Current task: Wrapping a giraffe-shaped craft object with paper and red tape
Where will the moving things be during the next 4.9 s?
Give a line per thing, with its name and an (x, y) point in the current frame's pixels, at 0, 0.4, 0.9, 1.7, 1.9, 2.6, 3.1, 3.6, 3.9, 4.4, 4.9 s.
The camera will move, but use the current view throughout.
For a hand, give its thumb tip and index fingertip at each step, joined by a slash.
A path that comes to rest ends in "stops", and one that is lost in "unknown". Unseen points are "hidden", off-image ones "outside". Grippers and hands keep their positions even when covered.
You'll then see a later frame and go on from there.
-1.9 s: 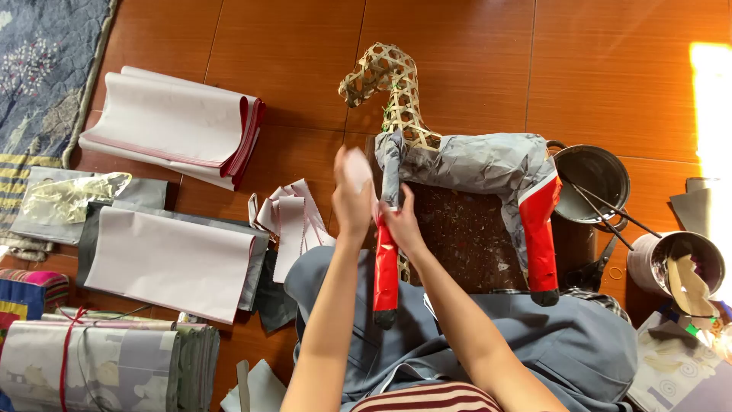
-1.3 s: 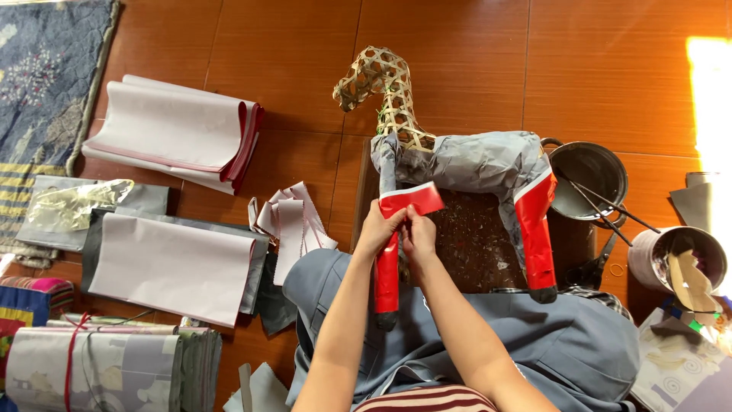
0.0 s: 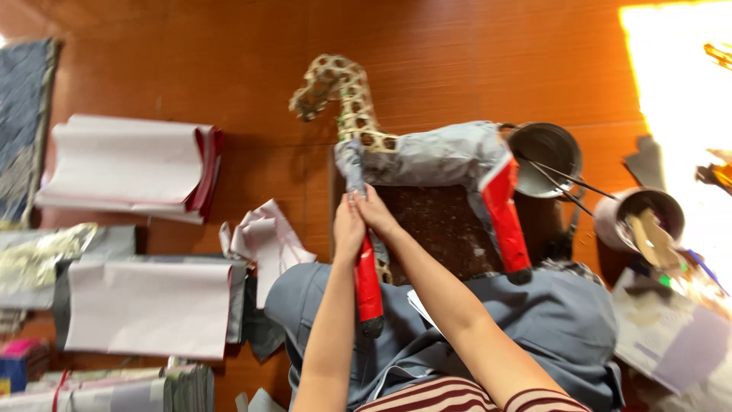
giraffe-shaped bamboo and paper figure: (414, 158) (412, 162) (416, 159) (411, 169) (409, 170) (411, 171) (408, 165) (409, 166) (416, 162) (412, 149) (342, 35)
red paper strip with white back: (361, 235) (354, 224) (355, 207) (363, 228) (360, 224) (360, 227) (359, 223) (359, 219) (361, 215) (360, 199) (419, 142)
glue brush stick: (563, 189) (551, 176) (518, 205) (381, 225) (373, 242) (370, 230) (531, 170) (549, 202) stops
left hand: (351, 201)/(337, 191) (353, 203)/(354, 200) (347, 202)/(344, 207) (342, 203)/(345, 194) (322, 205)/(344, 193) (312, 208)/(341, 193) (361, 215)/(347, 190) (336, 189)/(324, 178) (365, 186)/(368, 189) (365, 197)/(323, 184) (312, 273)/(331, 254)
right hand: (350, 191)/(357, 182) (552, 189)/(546, 188) (517, 225)/(520, 212) (411, 247)/(396, 232) (410, 268)/(392, 254) (394, 254)/(382, 239) (537, 209)/(538, 195) (433, 244)/(427, 236) (348, 286)/(359, 259) (350, 271)/(358, 244) (464, 232)/(445, 206)

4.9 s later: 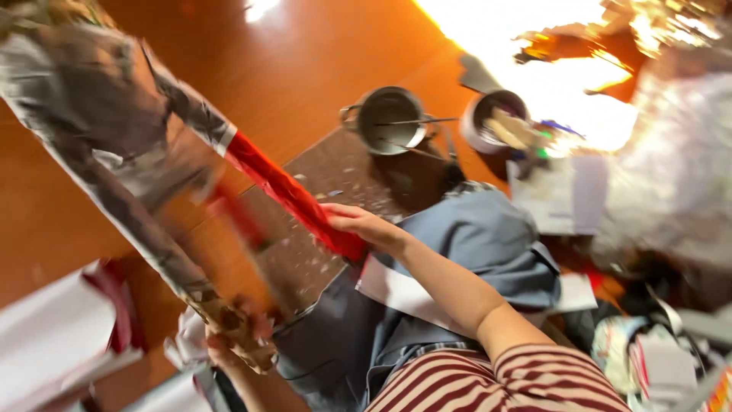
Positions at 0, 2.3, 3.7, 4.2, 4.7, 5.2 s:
giraffe-shaped bamboo and paper figure: (114, 126) (217, 201) stops
red paper strip with white back: (261, 169) (312, 218) stops
stack of black paper sheets: (478, 76) (508, 46) (513, 146) (516, 145) (504, 147) (491, 135)
bundle of white-backed paper strips: (406, 292) (422, 275) (441, 300) (431, 291) (377, 289) (319, 319)
left hand: (210, 341)/(226, 312) (381, 287)/(378, 288) (375, 284)/(376, 279) (374, 279)/(374, 274) (358, 284)/(359, 278) (378, 286)/(385, 284)
right hand: (328, 221)/(309, 208) (503, 94)/(505, 87) (491, 144)/(488, 151) (476, 152)/(481, 153) (480, 142)/(487, 145) (508, 136)/(509, 144)

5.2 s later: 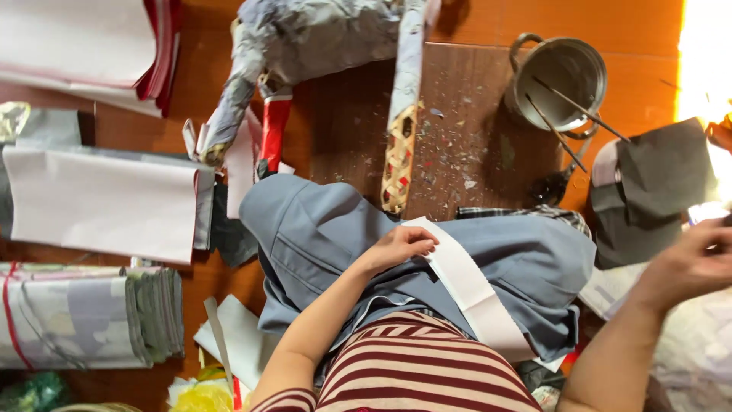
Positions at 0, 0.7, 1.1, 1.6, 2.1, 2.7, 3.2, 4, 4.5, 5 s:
giraffe-shaped bamboo and paper figure: (337, 32) (337, 32) (337, 32) (337, 32) (337, 32) (333, 36) (331, 46) (331, 44) stops
single black paper sheet: hidden (404, 215) (388, 211) (384, 200) (375, 192) (394, 195) (413, 201) (396, 202) (389, 203) (388, 197)
left hand: (433, 244)/(438, 246) (383, 208)/(373, 186) (352, 205)/(360, 205) (362, 201)/(382, 206) (390, 198)/(379, 187) (407, 163)/(402, 148) (424, 181)/(411, 161) (417, 189)/(410, 168) (415, 177)/(406, 172) (411, 184)/(405, 169)
right hand: (700, 222)/(691, 231) (444, 213)/(446, 193) (421, 205)/(427, 194) (397, 244)/(392, 225) (397, 178)/(401, 175) (393, 167)/(395, 146) (424, 227)/(424, 206) (406, 187)/(403, 184) (401, 182)/(391, 173) (425, 241)/(430, 214)

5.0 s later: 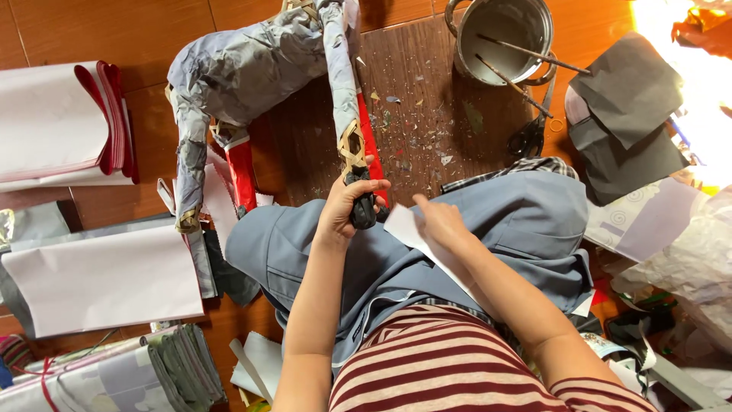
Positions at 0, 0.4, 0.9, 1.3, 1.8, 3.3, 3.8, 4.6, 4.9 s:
red paper strip with white back: (429, 246) (437, 226) (489, 21) (463, 121) (462, 180) (450, 189) (457, 160) (424, 160) (308, 176)
single black paper sheet: (361, 200) (357, 202) (353, 204) (354, 205) (363, 198) (368, 219) (376, 219) (371, 223) (369, 225)
left hand: (379, 182)/(371, 168) (375, 184)/(371, 162) (368, 181)/(366, 167) (367, 180)/(370, 165) (356, 164)/(375, 169) (342, 194)/(343, 179) (383, 193)/(353, 172) (385, 193)/(345, 168) (293, 161)/(239, 154)
right hand: (419, 228)/(416, 200) (438, 201)/(437, 195) (489, 14)/(505, 24) (455, 51)/(451, 57) (387, 158)/(366, 141) (370, 194)/(379, 190) (467, 167)/(488, 169) (347, 179)/(351, 179) (336, 183)/(354, 156)

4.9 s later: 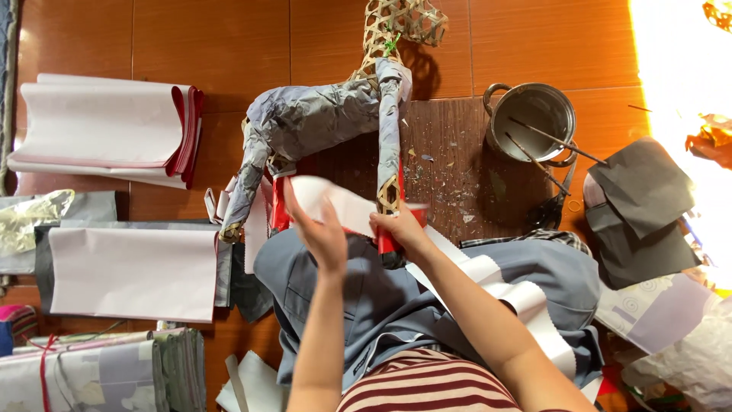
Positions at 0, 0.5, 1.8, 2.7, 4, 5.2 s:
red paper strip with white back: (343, 209) (434, 178) (338, 157) (425, 186) (426, 157) (379, 233)
left hand: (336, 193)/(294, 179) (426, 213)/(423, 184) (352, 151)/(337, 139) (403, 200)/(378, 180) (397, 169)/(370, 157) (400, 127)/(387, 81)
right hand: (365, 220)/(384, 200) (404, 208)/(413, 221) (371, 208)/(396, 171) (456, 194)/(447, 203) (399, 168)/(405, 184) (376, 168)/(380, 156)

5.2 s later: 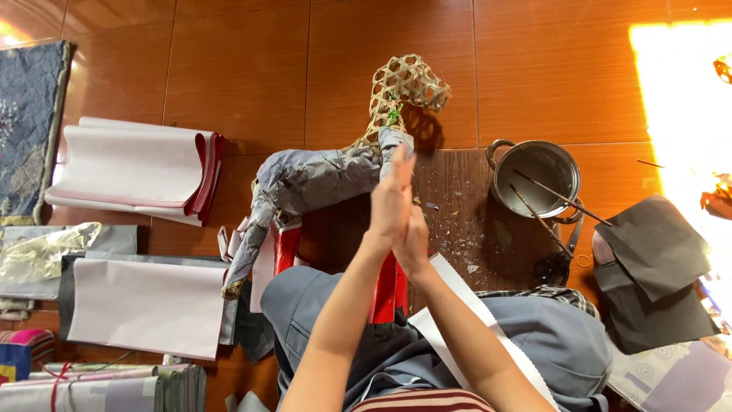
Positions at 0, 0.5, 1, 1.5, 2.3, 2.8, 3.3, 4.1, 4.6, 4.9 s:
red paper strip with white back: (384, 286) (392, 229) (391, 268) (384, 258) (389, 259) (395, 253) (400, 255) (398, 283) (398, 258) (403, 259)
glue brush stick: (541, 221) (541, 221) (541, 221) (541, 221) (493, 215) (401, 224) (399, 238) (536, 206) (543, 230) (543, 230)
single black paper sheet: (381, 328) (381, 328) (381, 328) (381, 328) (381, 328) (381, 328) (381, 328) (381, 328) (387, 343) (390, 342)
left hand: (408, 184)/(396, 143) (410, 205)/(391, 199) (403, 221)/(379, 198) (375, 191)/(386, 208) (380, 189)/(383, 181) (367, 186)/(380, 179) (358, 188)/(388, 181) (415, 208)/(415, 178) (274, 240)/(264, 221) (227, 268)/(234, 259)
right hand: (384, 219)/(388, 208) (406, 202)/(409, 214) (383, 199)/(384, 201) (396, 201)/(407, 183) (486, 235)/(489, 223) (427, 244)/(411, 229) (429, 260)/(413, 241) (549, 225)/(543, 221) (398, 199)/(403, 194) (406, 282)/(401, 275)

